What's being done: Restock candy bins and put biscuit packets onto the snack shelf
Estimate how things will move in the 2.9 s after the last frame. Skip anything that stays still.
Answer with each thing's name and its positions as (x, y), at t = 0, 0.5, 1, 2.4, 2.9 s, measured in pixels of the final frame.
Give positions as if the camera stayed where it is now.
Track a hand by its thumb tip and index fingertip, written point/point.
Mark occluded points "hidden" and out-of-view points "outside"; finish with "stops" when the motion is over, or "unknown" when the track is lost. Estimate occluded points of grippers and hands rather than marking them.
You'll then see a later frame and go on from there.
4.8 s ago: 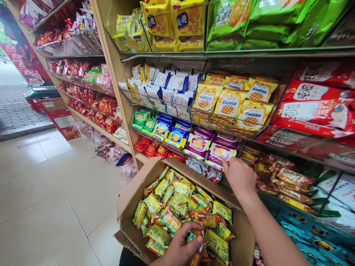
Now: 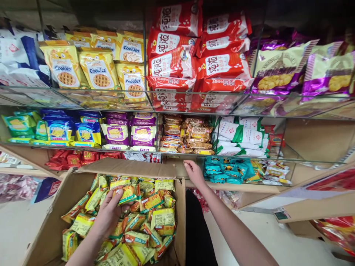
bunch of yellow-orange biscuit packets: (125, 195) (127, 198) (129, 202) (158, 245) (159, 252)
left hand: (126, 192)/(124, 188) (123, 194)/(125, 190) (126, 193)/(127, 194) (168, 218)/(165, 223) (171, 221)/(171, 228)

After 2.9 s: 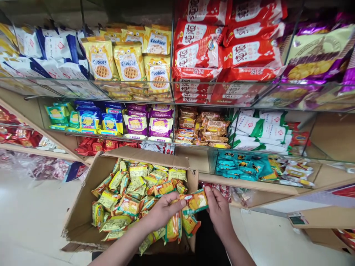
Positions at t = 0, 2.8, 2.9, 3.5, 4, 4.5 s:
bunch of yellow-orange biscuit packets: (175, 227) (127, 220) (134, 220) (172, 222) (166, 222) (168, 226)
left hand: (186, 202)/(185, 209) (131, 199)/(131, 201) (137, 198)/(137, 199) (183, 195)/(180, 176) (181, 194)/(179, 195) (176, 195)/(173, 201)
right hand: (206, 189)/(205, 199) (194, 151)/(194, 153) (198, 157)/(198, 158) (194, 200)/(192, 193) (202, 195)/(196, 192) (199, 197)/(192, 194)

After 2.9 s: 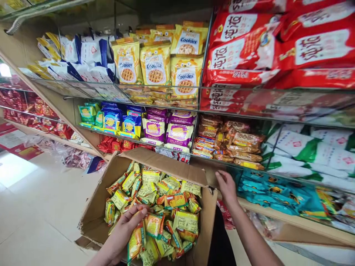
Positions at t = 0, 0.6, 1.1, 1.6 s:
bunch of yellow-orange biscuit packets: (143, 233) (186, 252) (178, 249) (180, 253)
yellow-orange biscuit packet: hidden (211, 227) (209, 228) (203, 228)
left hand: (148, 209)/(148, 208) (201, 221)/(198, 194) (198, 218)/(195, 216) (192, 216)/(188, 221)
right hand: (217, 170)/(217, 170) (214, 228)/(210, 217) (225, 225)/(215, 216) (219, 223)/(210, 215)

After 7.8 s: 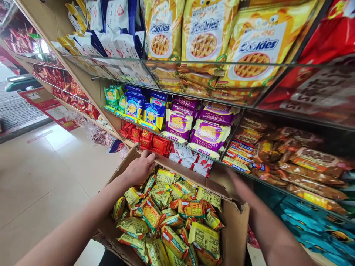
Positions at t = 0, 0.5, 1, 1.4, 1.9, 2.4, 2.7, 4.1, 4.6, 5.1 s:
yellow-orange biscuit packet: hidden hidden hidden (180, 214) (206, 244) (211, 260) (245, 247) hidden hidden hidden
yellow-orange biscuit packet: hidden hidden hidden hidden hidden hidden hidden hidden (147, 168) (190, 220)
left hand: (155, 163)/(157, 159) (155, 163)/(157, 159) (154, 163)/(157, 157) (175, 185)/(178, 185) (206, 216)/(203, 222) (206, 223)/(207, 232) (204, 229)/(208, 225) (147, 187)/(150, 177) (149, 173)/(150, 166) (184, 232)/(183, 198)

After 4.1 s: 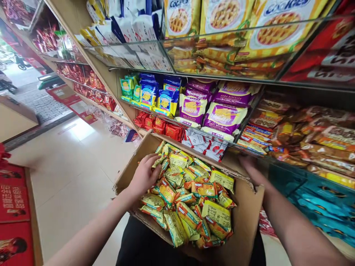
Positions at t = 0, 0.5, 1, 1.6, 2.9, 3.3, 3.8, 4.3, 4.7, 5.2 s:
yellow-orange biscuit packet: hidden (161, 151) (203, 190) (225, 207) (235, 231) (261, 174) hidden hidden hidden hidden
left hand: (162, 166)/(164, 158) (163, 155)/(164, 149) (198, 196)/(196, 173) (221, 183)/(218, 184) (249, 261)/(242, 203) (179, 179)/(182, 173) (159, 179)/(160, 173) (161, 149)/(162, 145) (164, 149)/(161, 146) (202, 183)/(194, 188)
right hand: (235, 151)/(239, 152) (260, 188)/(260, 185) (218, 200)/(215, 185) (244, 205)/(238, 218) (251, 232)/(243, 212) (272, 177)/(270, 178) (233, 148)/(235, 146) unknown

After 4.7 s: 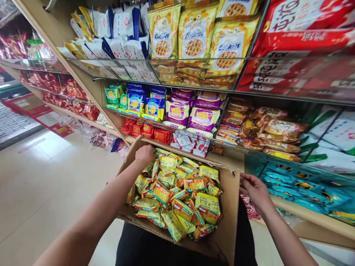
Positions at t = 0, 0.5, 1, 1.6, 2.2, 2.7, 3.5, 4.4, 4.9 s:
yellow-orange biscuit packet: hidden (195, 183) (220, 192) (258, 173) hidden hidden hidden hidden hidden
yellow-orange biscuit packet: hidden hidden hidden hidden hidden hidden (204, 200) (205, 200) (281, 195)
left hand: (155, 153)/(152, 151) (193, 175)/(186, 181) (212, 177)/(212, 180) (193, 178)/(193, 172) (172, 182)/(171, 180) (165, 171)/(166, 170) (195, 203)/(201, 199) (198, 191)/(198, 189) (190, 187)/(190, 184)
right hand: (239, 177)/(239, 176) (199, 203)/(197, 187) (222, 194)/(219, 186) (258, 179)/(263, 173) (217, 153)/(217, 148) (216, 156)/(218, 150) (221, 193)/(212, 187) (222, 193)/(213, 190) (269, 197)/(283, 191)

